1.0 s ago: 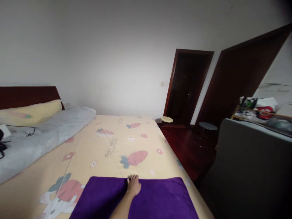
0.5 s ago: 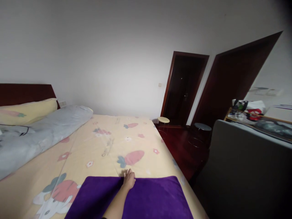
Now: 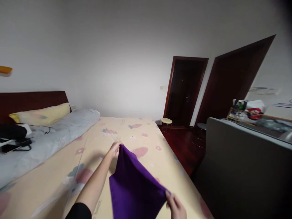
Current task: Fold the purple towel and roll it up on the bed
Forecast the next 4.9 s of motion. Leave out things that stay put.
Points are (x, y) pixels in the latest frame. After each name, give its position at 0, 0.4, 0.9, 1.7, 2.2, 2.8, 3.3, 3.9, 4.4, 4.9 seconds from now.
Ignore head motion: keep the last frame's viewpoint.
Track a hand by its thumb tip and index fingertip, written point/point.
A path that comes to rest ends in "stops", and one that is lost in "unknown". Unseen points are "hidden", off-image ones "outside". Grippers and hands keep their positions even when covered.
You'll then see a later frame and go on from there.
purple towel: (133, 189) (126, 166) (128, 169) (129, 173) (129, 177) (132, 161) (132, 192) (133, 199) stops
left hand: (124, 140)/(124, 143) (101, 138)/(98, 137) (94, 142)/(93, 138) (96, 148)/(94, 147) (103, 149)/(99, 148) (105, 163)/(104, 164) outside outside outside outside/(120, 212)
right hand: (165, 190)/(165, 198) (168, 142)/(169, 141) (165, 145)/(165, 141) (165, 150)/(167, 150) (159, 148)/(159, 149) (163, 165)/(163, 163) unknown

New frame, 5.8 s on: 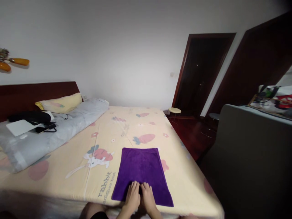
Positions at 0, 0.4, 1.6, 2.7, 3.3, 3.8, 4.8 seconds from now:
left hand: (135, 195)/(138, 184) (113, 196)/(118, 189) (125, 191)/(128, 185) (133, 186)/(137, 176) (135, 180)/(139, 171) (117, 180)/(121, 172) (137, 167)/(140, 158)
right hand: (146, 195)/(139, 186) (170, 205)/(163, 193) (157, 196)/(152, 189) (150, 188)/(144, 179) (145, 181)/(139, 172) (166, 183)/(161, 176) (140, 168)/(137, 161)

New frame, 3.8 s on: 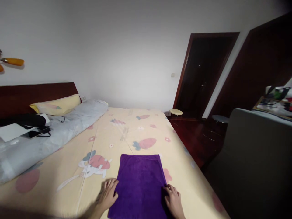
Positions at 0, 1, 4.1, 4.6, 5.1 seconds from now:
left hand: (113, 193)/(118, 183) (137, 177)/(140, 166) (110, 209)/(109, 209) (110, 199)/(113, 199) (122, 203)/(125, 194)
right hand: (168, 197)/(163, 188) (139, 178)/(136, 170) unknown

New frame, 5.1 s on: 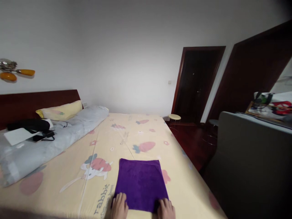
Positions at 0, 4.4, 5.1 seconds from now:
left hand: (123, 204)/(126, 195) (110, 202)/(114, 199) (135, 200)/(137, 192)
right hand: (156, 207)/(153, 202) (169, 206)/(168, 209) (145, 200)/(142, 193)

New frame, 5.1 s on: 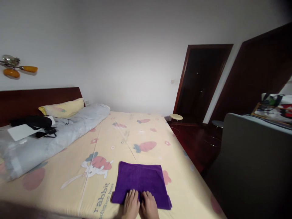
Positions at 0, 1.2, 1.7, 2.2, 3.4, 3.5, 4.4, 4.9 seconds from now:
purple towel: (141, 184) (141, 184) (141, 183) (139, 192) (141, 187) stops
left hand: (135, 200)/(136, 191) (112, 203)/(118, 198) (110, 202)/(118, 194) (107, 209)/(112, 206) (118, 197)/(120, 188) (127, 198)/(129, 187) (113, 203)/(120, 193) (111, 201)/(120, 192)
right hand: (145, 200)/(142, 193) (169, 211)/(164, 200) (168, 208)/(163, 200) unknown

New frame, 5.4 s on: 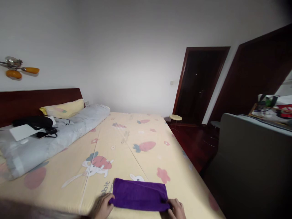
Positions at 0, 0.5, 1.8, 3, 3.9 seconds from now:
left hand: (109, 204)/(115, 200) (123, 191)/(126, 182) (115, 202)/(121, 190) (127, 193)/(133, 187) (114, 199)/(119, 187)

